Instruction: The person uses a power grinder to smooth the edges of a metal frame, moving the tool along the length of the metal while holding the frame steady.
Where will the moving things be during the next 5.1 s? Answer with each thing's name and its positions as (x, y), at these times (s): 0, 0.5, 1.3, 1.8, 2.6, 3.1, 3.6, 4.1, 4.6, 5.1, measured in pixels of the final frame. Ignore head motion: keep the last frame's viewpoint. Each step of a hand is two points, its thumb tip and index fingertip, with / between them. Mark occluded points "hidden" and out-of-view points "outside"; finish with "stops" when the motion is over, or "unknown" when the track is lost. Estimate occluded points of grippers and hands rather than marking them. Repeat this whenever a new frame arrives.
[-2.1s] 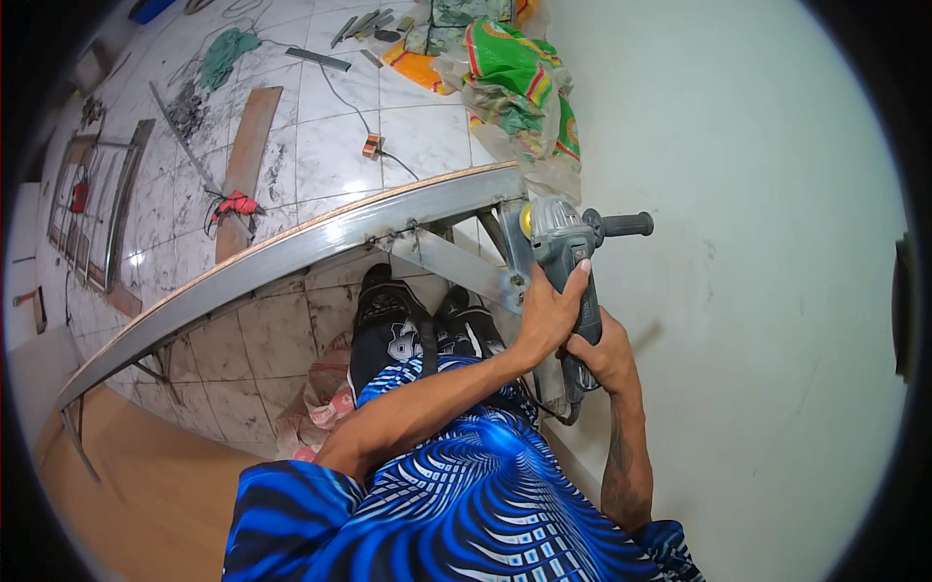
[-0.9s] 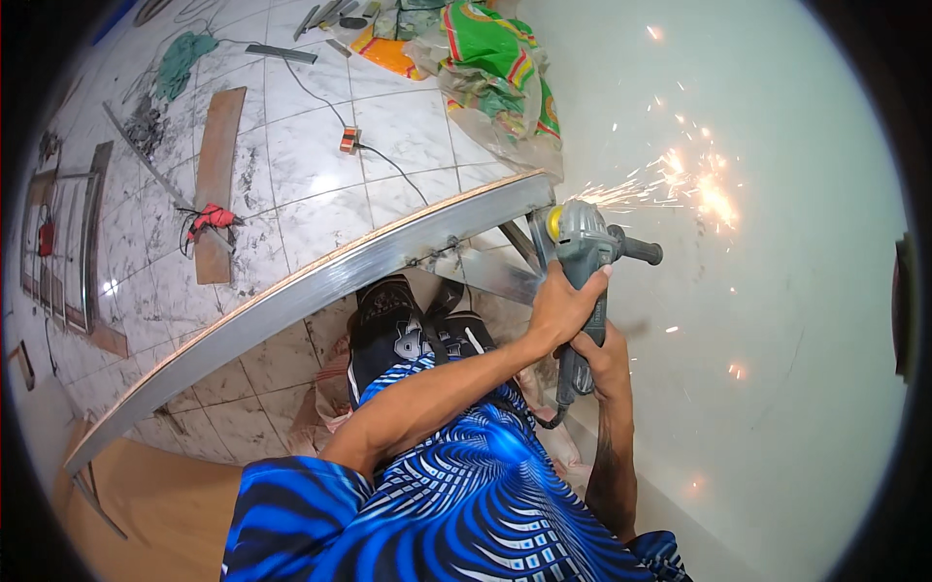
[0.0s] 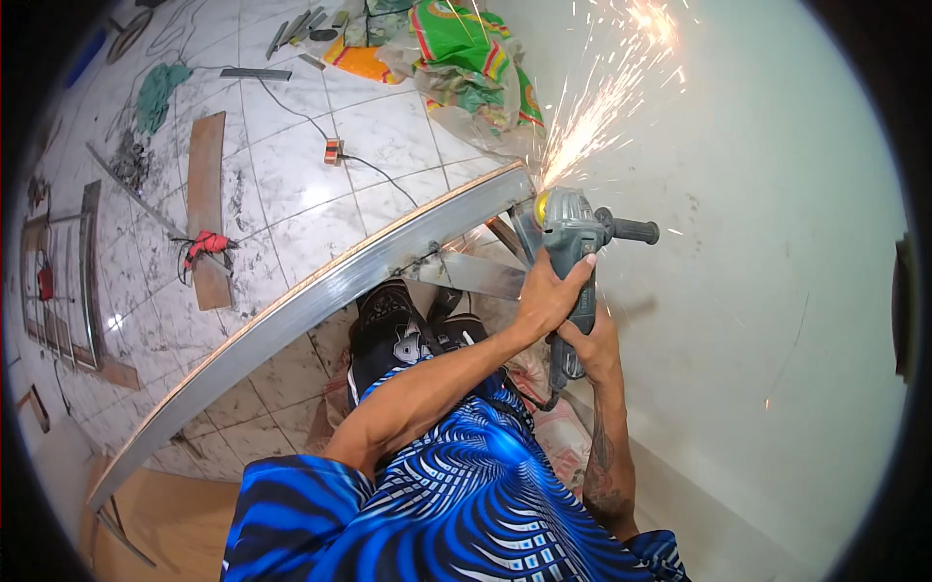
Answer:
gray angle grinder: (572, 265) (573, 265) (572, 267) (571, 268) (569, 265) (575, 261) (590, 254) (618, 275) (633, 287) (642, 261)
left hand: (591, 259)/(559, 259) (590, 263)/(560, 256) (589, 262)/(559, 260) (588, 262)/(558, 263) (589, 260)/(555, 261) (594, 256)/(563, 257) (610, 258)/(578, 252) (633, 283)/(608, 259) (652, 304)/(627, 277) (662, 286)/(637, 256)
right hand: (558, 322)/(563, 312) (559, 326)/(567, 312) (559, 326)/(564, 311) (557, 330)/(562, 316) (557, 328)/(561, 315) (564, 323)/(569, 310) (588, 321)/(588, 301) (642, 287)/(610, 276) (650, 304)/(623, 288) (656, 279)/(631, 264)

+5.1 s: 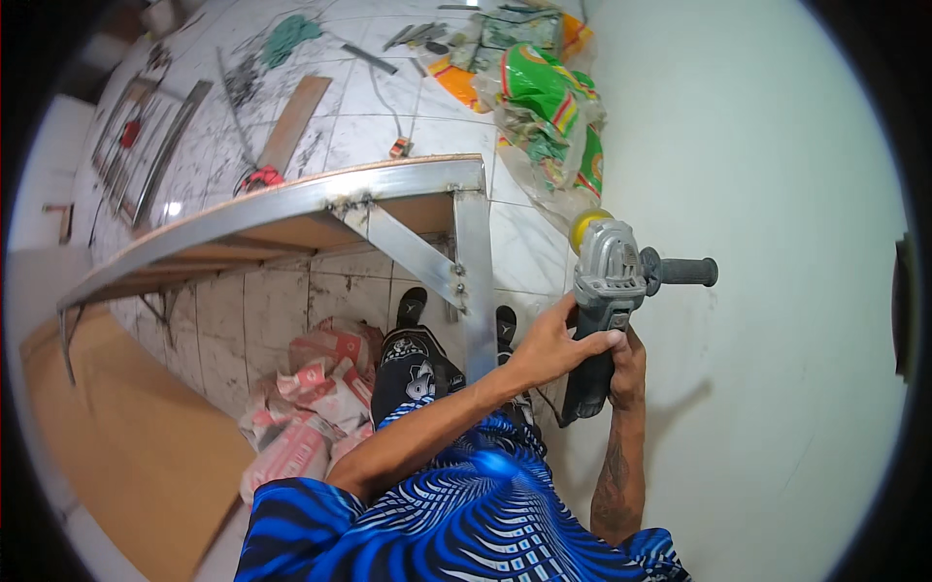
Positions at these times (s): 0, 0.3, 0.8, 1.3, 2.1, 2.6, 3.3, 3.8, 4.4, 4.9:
gray angle grinder: (604, 304) (608, 289) (587, 267) (565, 205) (546, 178) (542, 179) (543, 177) (539, 175) stops
left hand: (614, 335)/(600, 297) (623, 311)/(599, 289) (611, 288)/(588, 277) (578, 212)/(574, 215) (563, 178)/(564, 189) (564, 180)/(562, 189) (560, 179)/(557, 185) stops
right hand: (616, 331)/(596, 312) (625, 309)/(599, 296) (608, 269)/(583, 272) (578, 204)/(570, 205) (554, 170)/(554, 179) (554, 172)/(555, 180) (554, 174)/(554, 179) (556, 174)/(554, 169) stops

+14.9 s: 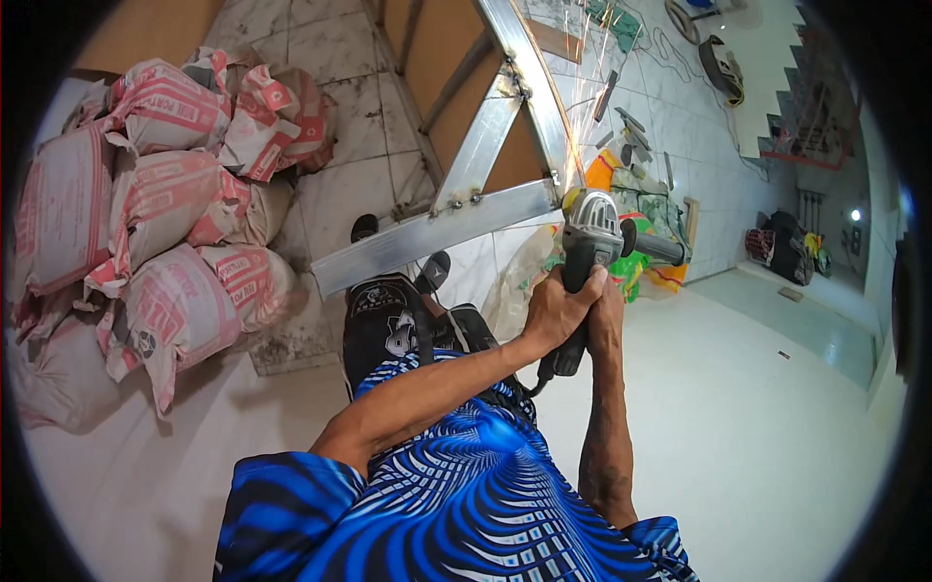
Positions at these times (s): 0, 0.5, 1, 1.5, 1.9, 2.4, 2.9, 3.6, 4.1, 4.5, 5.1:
gray angle grinder: (587, 259) (583, 261) (614, 287) (623, 309) (624, 317) stops
left hand: (599, 276)/(576, 280) (599, 274)/(577, 278) (531, 271)/(528, 237) (518, 228)/(539, 179) (516, 211)/(534, 157) (513, 217)/(537, 159) (527, 205)/(556, 149) (523, 219)/(554, 186) (529, 212)/(556, 164) (534, 215)/(567, 178) (542, 196)/(578, 161)
right hand: (594, 270)/(580, 273) (594, 266)/(577, 273) (644, 289)/(600, 280) (651, 316)/(611, 297) (651, 324)/(612, 304) stops

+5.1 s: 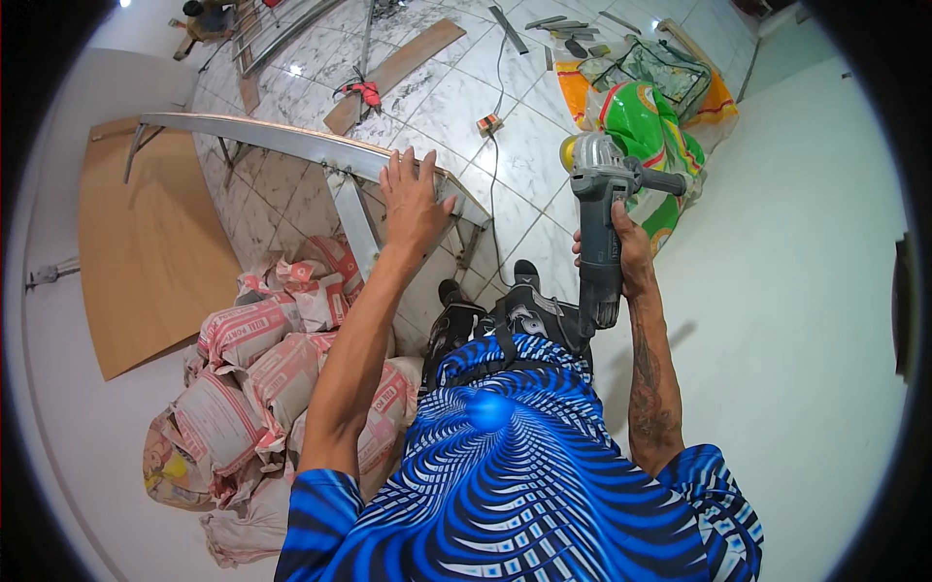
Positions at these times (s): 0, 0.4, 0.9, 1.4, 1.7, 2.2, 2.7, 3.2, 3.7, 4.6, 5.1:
gray angle grinder: (600, 215) (601, 217) (607, 217) (589, 214) (545, 223) (516, 200) (507, 190) (509, 191) (508, 194) (507, 193) (510, 186)
left hand: (447, 196)/(430, 153) (433, 169)/(416, 136) (443, 212)/(436, 172) (445, 209)/(438, 180) (509, 235)/(497, 223) (529, 188)/(517, 196) (512, 178)/(512, 185) (510, 182)/(511, 182) (509, 186)/(511, 184) (505, 185)/(511, 183) (507, 179)/(512, 176)
right hand: (618, 200)/(588, 216) (623, 204)/(590, 219) (628, 202)/(592, 218) (608, 200)/(578, 218) (561, 214)/(542, 235) (532, 195)/(532, 216) (514, 182)/(524, 196) (516, 185)/(530, 194) (513, 189)/(526, 194) (510, 189)/(531, 194) (517, 184)/(531, 189)

